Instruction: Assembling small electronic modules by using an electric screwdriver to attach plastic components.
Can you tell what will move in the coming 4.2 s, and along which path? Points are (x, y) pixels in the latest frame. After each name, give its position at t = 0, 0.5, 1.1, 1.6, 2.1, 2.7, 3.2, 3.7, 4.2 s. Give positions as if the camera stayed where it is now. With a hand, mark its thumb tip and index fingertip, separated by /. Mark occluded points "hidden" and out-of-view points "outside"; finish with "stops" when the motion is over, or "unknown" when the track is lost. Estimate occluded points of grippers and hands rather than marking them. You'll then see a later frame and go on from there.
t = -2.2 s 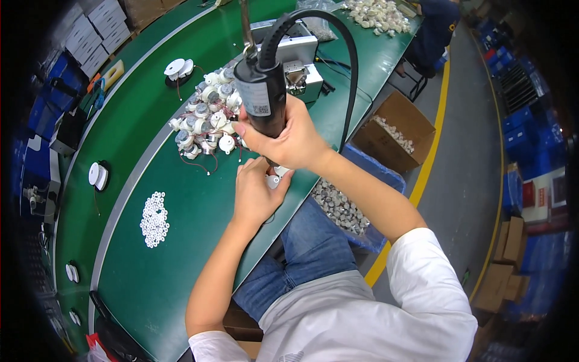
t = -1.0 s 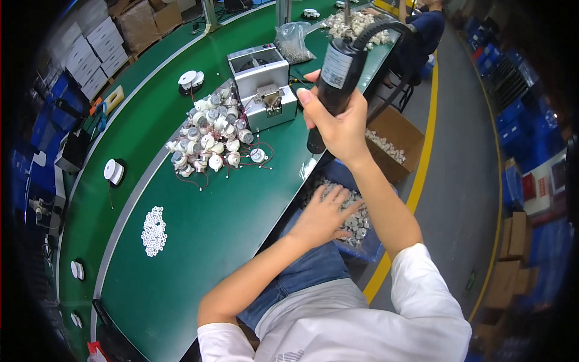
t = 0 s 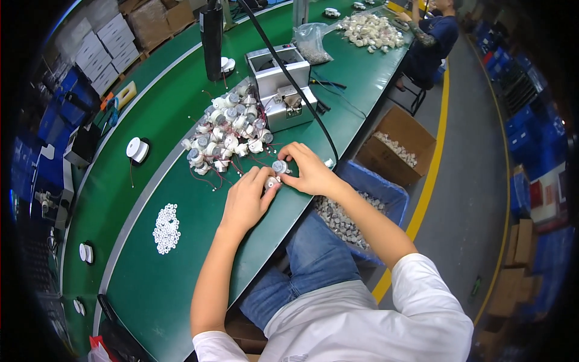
white round wired module: (250, 202) (257, 218) hidden hidden (250, 209) stops
white round wired module: (272, 183) (278, 200) (272, 204) (272, 208) (262, 209) stops
white round wired module: (280, 167) (294, 172) (290, 161) (282, 197) (279, 201) stops
white round wired module: hidden (250, 167) (250, 167) (250, 167) (252, 168) (232, 178) (242, 192) (252, 199) (253, 200)
white round wired module: hidden (256, 152) (256, 152) (256, 152) (260, 154) (259, 164) (282, 175) (268, 193) (268, 193)
white round wired module: hidden hidden hidden hidden hidden hidden hidden (239, 146) (272, 165)
left hand: (276, 186)/(271, 176) (273, 227)/(266, 198) (276, 213)/(270, 194) (284, 211)/(272, 186) (256, 175)/(250, 166) (239, 188)/(231, 165) (245, 200)/(248, 182) (252, 199)/(255, 188) (242, 182)/(241, 166)
right hand: (280, 175)/(281, 157) (292, 182)/(295, 164) (290, 166)/(297, 148) (285, 208)/(277, 190) (272, 165)/(269, 149) (257, 173)/(260, 150) (279, 186)/(279, 169) (239, 157)/(243, 142) (277, 164)/(279, 158)

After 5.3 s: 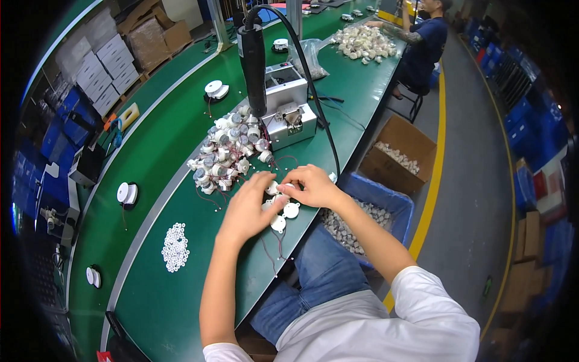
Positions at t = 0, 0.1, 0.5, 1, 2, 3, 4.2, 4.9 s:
black electric screwdriver: (253, 71) (253, 71) (253, 71) (296, 63) (282, 119) (281, 122) (291, 127) (287, 134)
left hand: (285, 201)/(272, 177) (296, 210)/(277, 179) (293, 201)/(284, 181) (290, 194)/(279, 185) (289, 195)/(278, 187) (288, 196)/(276, 190) (283, 196)/(279, 191) (283, 196)/(277, 191)
right hand: (281, 188)/(287, 185) (283, 185)/(286, 182) (251, 91)/(279, 53) (268, 73)/(284, 66) (260, 141)/(264, 109) (259, 146)/(264, 112) (265, 148)/(270, 114) (261, 159)/(265, 121)

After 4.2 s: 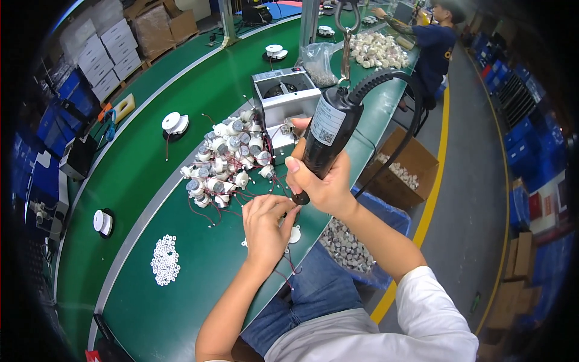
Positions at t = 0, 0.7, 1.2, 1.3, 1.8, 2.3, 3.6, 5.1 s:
black electric screwdriver: (326, 140) (320, 147) (309, 141) (305, 143) (298, 146) (323, 66) (266, 149) (295, 99)
white round wired module: hidden hidden hidden hidden hidden (277, 210) (273, 205) (280, 198)
left hand: (296, 211)/(292, 206) (296, 212)/(290, 206) (297, 214)/(288, 201) (297, 214)/(288, 201) (298, 215)/(287, 203) (288, 216)/(271, 192) (281, 211)/(271, 208) (262, 234)/(256, 217)
right hand: (287, 161)/(294, 121) (281, 173)/(287, 128) (277, 159)/(285, 128) (273, 162)/(281, 136) (269, 169)/(276, 153) (289, 73)/(306, 61) (241, 177)/(248, 156) (260, 120)/(270, 94)

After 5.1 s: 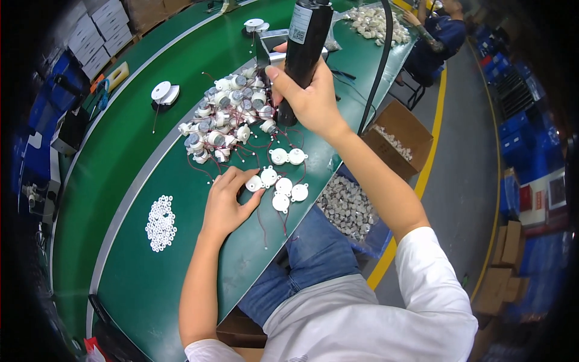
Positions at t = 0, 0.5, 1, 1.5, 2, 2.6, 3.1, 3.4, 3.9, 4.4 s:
black electric screwdriver: (303, 56) (262, 90) (265, 94) (267, 94) (261, 99) (257, 105) (232, 128) (228, 133) (338, 35) (320, 31)
left hand: (261, 192)/(256, 174) (258, 185)/(248, 170) (254, 179)/(249, 178) (255, 179)/(249, 178) (258, 183)/(247, 180) (263, 191)/(252, 178) (261, 191)/(249, 180) (258, 189)/(249, 176) (268, 189)/(269, 167) (276, 180)/(275, 163)
right hand: (267, 73)/(278, 50) (222, 121)/(228, 90) (222, 125)/(229, 95) (225, 128)/(231, 94) (221, 135)/(226, 103) (224, 139)/(228, 108) (211, 165)/(212, 131) (212, 169)/(213, 128) (303, 37)/(321, 23) (290, 47)/(308, 39)

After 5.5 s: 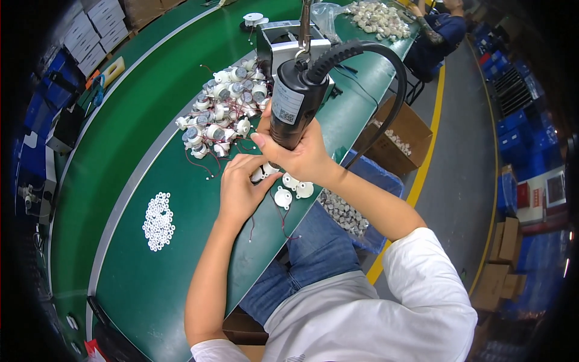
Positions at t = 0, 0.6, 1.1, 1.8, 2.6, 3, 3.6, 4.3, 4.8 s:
black electric screwdriver: (294, 107) (314, 51) (328, 18) (310, 96) (288, 116) (292, 117) (339, 20) (330, 68) (316, 91)
white round wired module: (283, 197) (283, 197) (283, 197) (283, 197) (276, 189) (277, 187) hidden hidden hidden
white round wired module: (304, 189) (304, 189) (304, 189) (304, 189) (304, 189) (304, 189) (304, 189) (302, 166) (300, 167)
left hand: (278, 177)/(269, 161) (275, 176)/(273, 157) (289, 191)/(285, 164) (291, 184)/(282, 166) (289, 186)/(278, 167) (289, 183)/(276, 163) (305, 181)/(301, 159) (302, 177)/(291, 161) (303, 177)/(289, 163)
right hand: (252, 142)/(260, 114) (275, 75)/(289, 45) (296, 29)/(313, 23) (268, 135)/(275, 99) (257, 152)/(262, 129) (260, 152)/(267, 130) (305, 25)/(321, 19) (291, 97)/(294, 61) (280, 125)/(286, 100)

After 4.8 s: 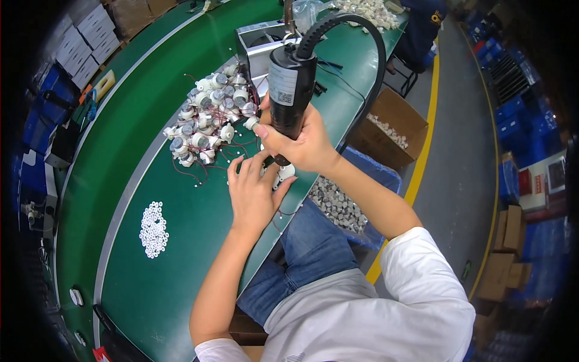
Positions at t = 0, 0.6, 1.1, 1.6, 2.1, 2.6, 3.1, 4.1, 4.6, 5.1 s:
black electric screwdriver: (290, 95) (276, 100) (297, 18) (254, 97) (282, 107) (289, 105) (287, 106) (298, 111) (289, 109) (291, 105)
left hand: (291, 180)/(276, 167) (290, 179)/(276, 166) (259, 198)/(235, 170) (262, 194)/(249, 172) (276, 191)/(268, 168) (276, 193)/(269, 174) (276, 193)/(268, 174) (271, 188)/(263, 182) (277, 184)/(265, 167) (277, 191)/(268, 174)
right hand: (256, 133)/(261, 106) (251, 136)/(252, 106) (268, 36)/(283, 26) (225, 138)/(224, 95) (245, 143)/(247, 107) (250, 139)/(255, 105) (250, 138)/(255, 107) (251, 143)/(257, 108) (248, 141)/(255, 106) (252, 137)/(258, 104)

